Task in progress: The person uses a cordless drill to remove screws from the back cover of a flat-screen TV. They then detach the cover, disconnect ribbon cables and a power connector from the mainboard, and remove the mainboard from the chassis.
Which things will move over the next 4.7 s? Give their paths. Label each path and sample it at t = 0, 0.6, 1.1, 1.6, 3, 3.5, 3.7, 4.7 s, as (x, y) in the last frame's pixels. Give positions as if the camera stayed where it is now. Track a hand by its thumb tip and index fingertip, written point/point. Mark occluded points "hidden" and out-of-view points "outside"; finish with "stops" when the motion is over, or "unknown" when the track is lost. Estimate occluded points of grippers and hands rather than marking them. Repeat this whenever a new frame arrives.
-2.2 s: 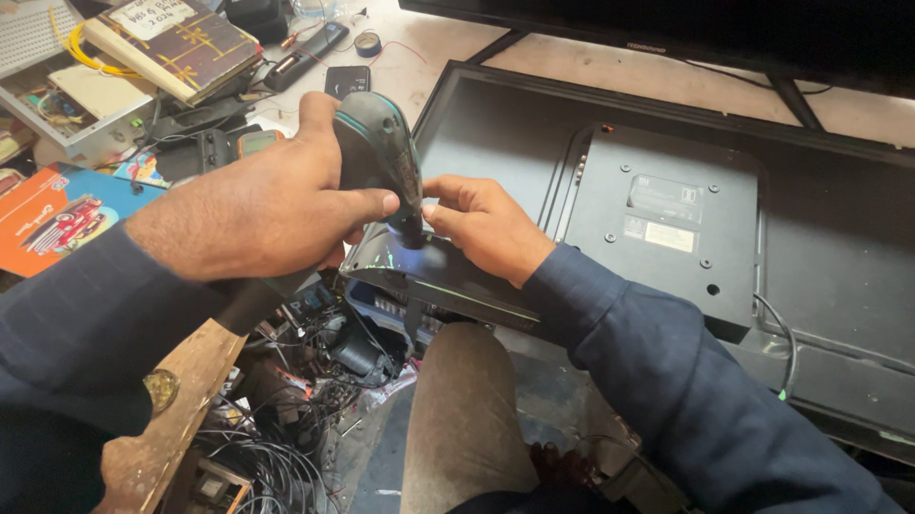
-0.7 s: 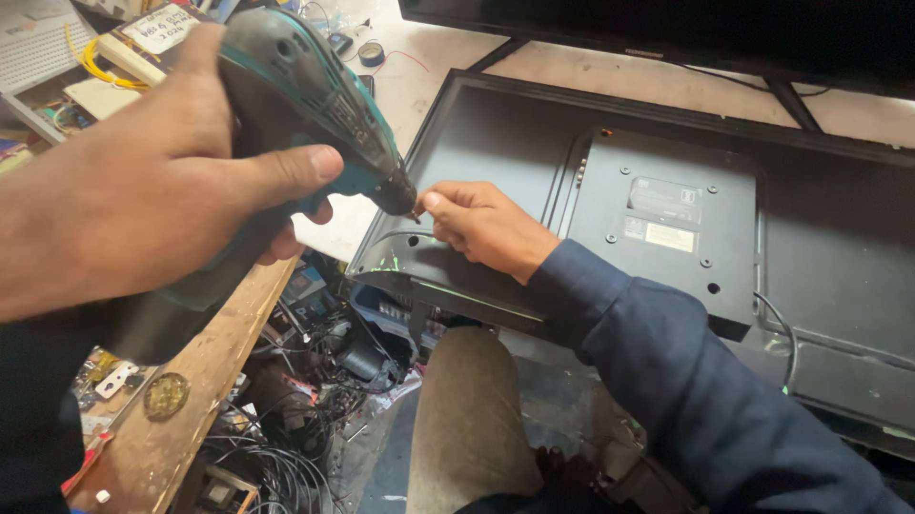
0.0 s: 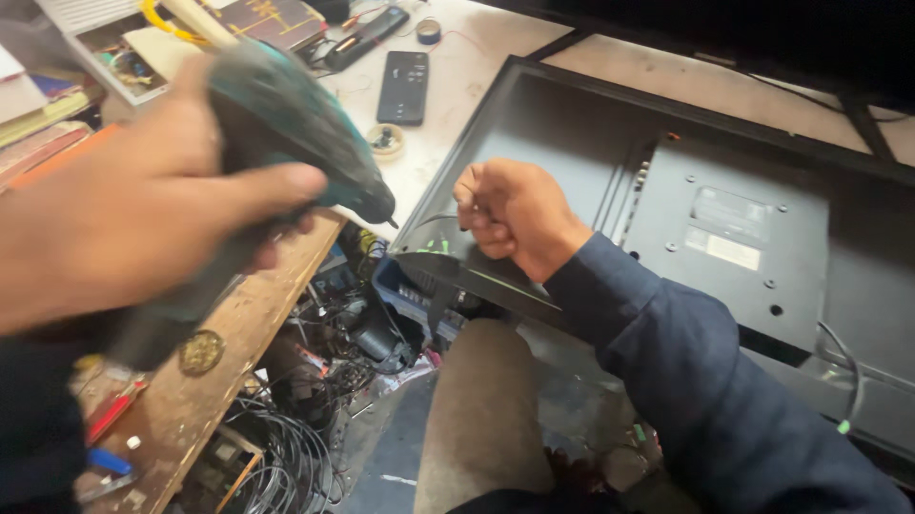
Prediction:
teal and grey cordless drill: (279, 150) (338, 168) (347, 165) (341, 165) (349, 169) (355, 169) (354, 166) (287, 150)
left hand: (310, 171)/(270, 116) (357, 204)/(275, 118) (356, 209)/(297, 147) (352, 204)/(293, 147) (365, 226)/(331, 161) (370, 221)/(322, 159) (369, 215)/(320, 168) (315, 178)/(264, 94)
right hand: (472, 187)/(466, 204) (389, 215)/(383, 212) (391, 212)/(388, 216) (389, 213)/(381, 206) (394, 217)/(385, 207) (399, 219)/(393, 206) (399, 219)/(392, 202) (413, 195)/(399, 185)

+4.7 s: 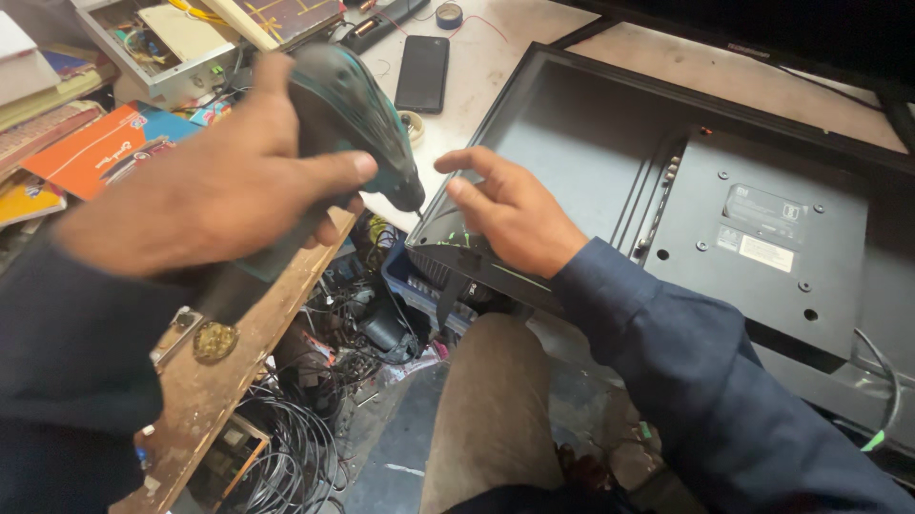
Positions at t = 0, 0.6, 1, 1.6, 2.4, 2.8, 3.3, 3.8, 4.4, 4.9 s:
teal and grey cordless drill: (336, 136) (683, 227) outside outside outside outside outside outside outside outside
left hand: (366, 165)/(312, 78) (753, 246)/(718, 159) outside outside outside outside outside outside outside outside
right hand: (453, 184)/(436, 174) (864, 316)/(836, 344) outside outside outside outside outside outside outside outside

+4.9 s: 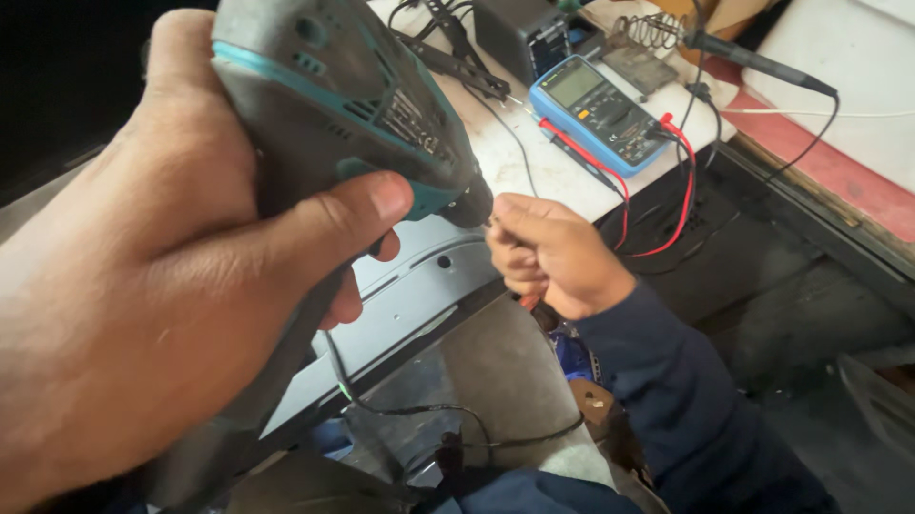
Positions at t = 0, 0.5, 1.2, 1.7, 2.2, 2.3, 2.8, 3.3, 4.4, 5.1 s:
teal and grey cordless drill: (336, 136) (516, 182) (535, 183) (538, 174) (536, 172) (538, 171) (549, 179) (545, 178) (443, 189) outside
left hand: (393, 193)/(307, 111) (533, 233)/(467, 170) (543, 236)/(482, 174) (545, 231)/(488, 163) (544, 229)/(485, 158) (545, 229)/(484, 157) (554, 239)/(488, 178) (544, 240)/(483, 182) (493, 274)/(400, 156) outside
right hand: (504, 203)/(504, 237) (552, 227)/(542, 261) (557, 226)/(537, 254) (562, 227)/(535, 254) (560, 223)/(532, 253) (560, 225)/(535, 253) (553, 258)/(549, 268) (550, 267)/(549, 274) (572, 239)/(564, 278) outside

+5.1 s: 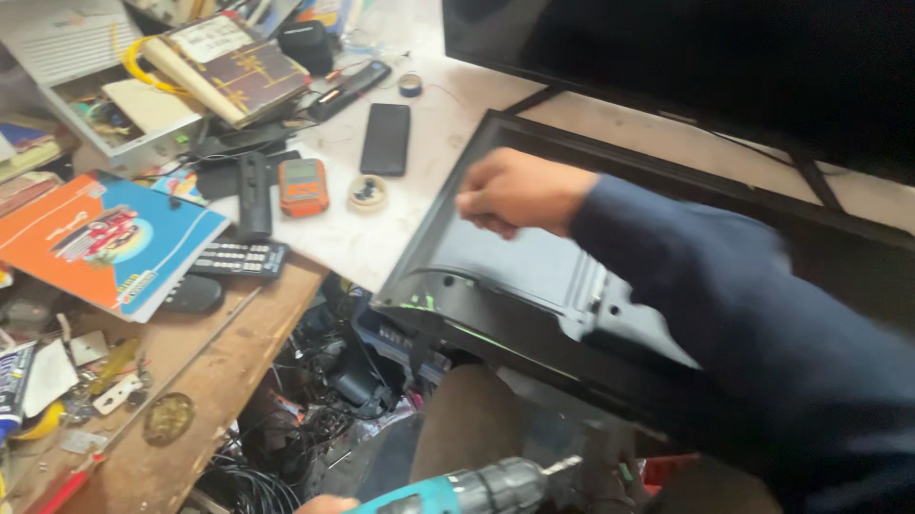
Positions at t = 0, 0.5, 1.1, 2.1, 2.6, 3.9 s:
teal and grey cordless drill: (436, 497) (333, 462) (357, 493) hidden hidden hidden
square black mainboard cover with labels: (640, 317) (640, 317) (640, 317) (640, 317) (640, 317) (653, 297)
small round cream screw dish: (367, 193) (367, 193) (346, 190) (190, 351) hidden hidden
left hand: (381, 512)/(368, 472) (296, 485)/(281, 457) (362, 503)/(356, 462) (23, 397)/outside unknown
right hand: (474, 212)/(482, 225) (370, 175)/(351, 162) (341, 220)/(320, 174) (383, 504)/(352, 486) (873, 477)/(887, 428) (786, 427)/(826, 333)

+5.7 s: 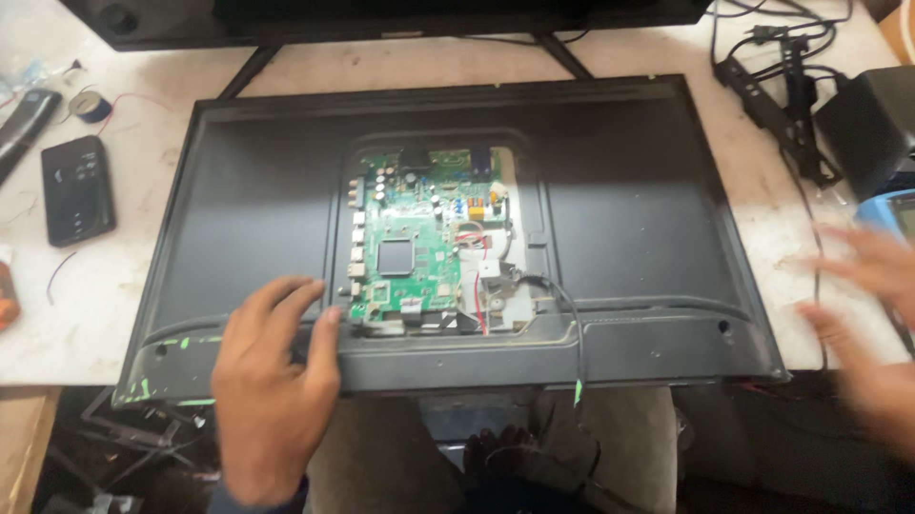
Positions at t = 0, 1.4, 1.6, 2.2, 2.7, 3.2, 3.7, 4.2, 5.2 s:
long black cover strip with green marks: (455, 363) (455, 363) (455, 363) (455, 363) (455, 363) (455, 363) (455, 363) (431, 380) (435, 399)
left hand: (328, 315)/(316, 287) (350, 331)/(334, 298) (354, 330)/(335, 297) (354, 334)/(337, 301) (358, 334)/(340, 299) (358, 339)/(342, 302) (321, 371)/(295, 324) (228, 427)/(222, 343) (226, 438)/(220, 352)

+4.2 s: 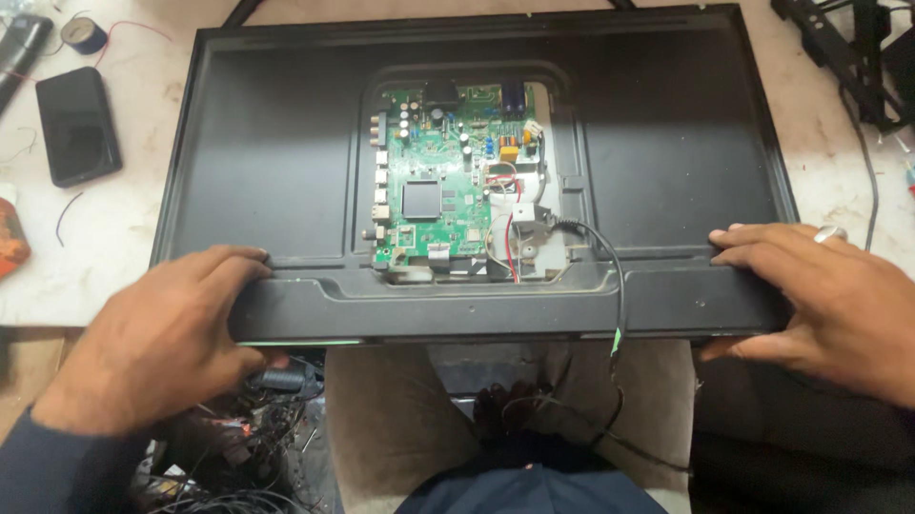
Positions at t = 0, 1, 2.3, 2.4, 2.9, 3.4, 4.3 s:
long black cover strip with green marks: (472, 313) (478, 326) (499, 329) (504, 328) (518, 330) (532, 329) (545, 321)
left hand: (266, 353)/(255, 269) (264, 365)/(255, 278) (403, 266)/(411, 249) (422, 263)/(433, 227) (522, 191)/(493, 178) (522, 184)/(509, 182) (522, 160)/(496, 159)
right hand: (726, 354)/(728, 259) (739, 373)/(738, 276) (734, 380)/(742, 279) (739, 381)/(748, 281) (744, 384)/(751, 283) (748, 383)/(755, 280) (747, 374)/(759, 273)

